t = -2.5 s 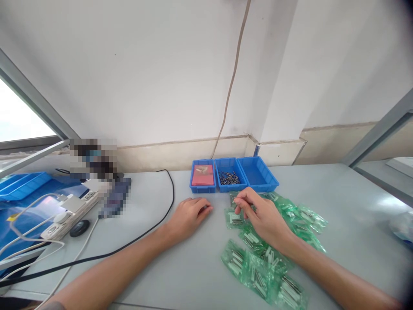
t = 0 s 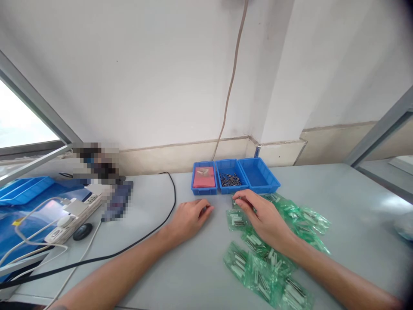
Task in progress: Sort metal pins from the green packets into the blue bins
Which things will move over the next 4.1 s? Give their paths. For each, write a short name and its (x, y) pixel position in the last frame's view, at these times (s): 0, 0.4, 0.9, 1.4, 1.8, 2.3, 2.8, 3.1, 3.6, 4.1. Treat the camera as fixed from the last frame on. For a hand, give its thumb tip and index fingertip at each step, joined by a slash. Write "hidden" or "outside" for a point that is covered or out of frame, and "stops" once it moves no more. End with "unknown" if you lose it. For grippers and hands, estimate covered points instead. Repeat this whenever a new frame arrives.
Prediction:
left hand: (211, 209)/(208, 211) (210, 205)/(206, 212) (213, 208)/(209, 215) (211, 206)/(208, 213) (203, 230)/(201, 209) (199, 226)/(192, 212) (216, 211)/(210, 208) (217, 211)/(210, 207) (215, 209)/(211, 208) (210, 208)/(212, 208)
right hand: (239, 200)/(235, 202) (240, 200)/(235, 203) (240, 200)/(235, 203) (243, 199)/(233, 196) (243, 199)/(234, 198) (243, 199)/(233, 197) (243, 193)/(237, 192) stops

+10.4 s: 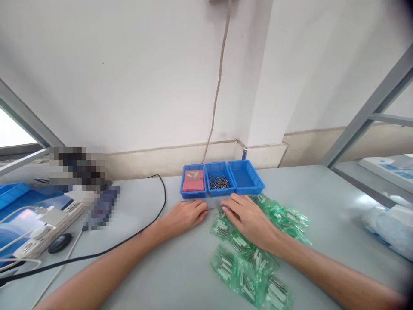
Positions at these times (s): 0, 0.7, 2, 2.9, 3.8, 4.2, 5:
right hand: (226, 208)/(221, 208) (235, 200)/(225, 193) (240, 193)/(235, 195) (238, 194)/(232, 198) (238, 195)/(234, 201) (240, 195)/(237, 202) (245, 189)/(243, 189)

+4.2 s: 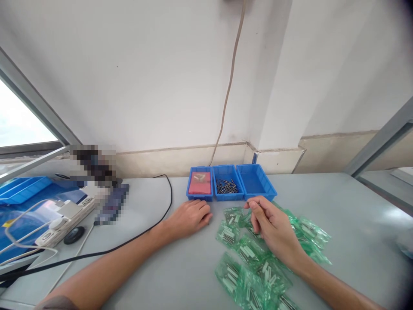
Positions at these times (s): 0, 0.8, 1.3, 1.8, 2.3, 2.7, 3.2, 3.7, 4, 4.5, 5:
small dark metal pin: hidden (254, 198) (258, 198) (246, 201) (251, 199) (249, 200) (243, 206) (252, 199) stops
right hand: (250, 201)/(245, 209) (255, 196)/(253, 195) (254, 196)/(250, 201) (248, 202)/(248, 205) (250, 200)/(246, 204) (250, 198)/(245, 205) (244, 207)/(246, 210) (253, 198)/(248, 205) stops

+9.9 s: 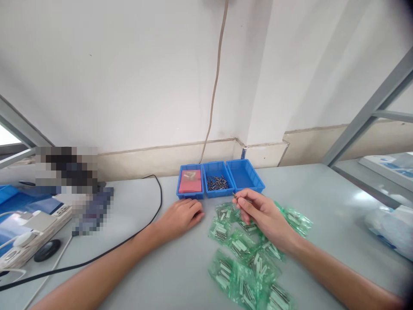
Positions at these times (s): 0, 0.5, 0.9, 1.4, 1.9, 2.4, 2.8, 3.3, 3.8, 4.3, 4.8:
small dark metal pin: (236, 196) (236, 199) (236, 205) (231, 208) (230, 210) (231, 210) (232, 207) (237, 200) (239, 197) (233, 206) (238, 195)
right hand: (238, 197)/(236, 203) (239, 201)/(237, 206) (233, 206)/(238, 210) (232, 206)/(232, 212) (232, 207)/(231, 213) (233, 210)/(233, 212) (234, 206)/(234, 208) (239, 197)/(234, 200) (241, 195)/(234, 195) (236, 208)/(228, 205) (240, 196)/(237, 207)

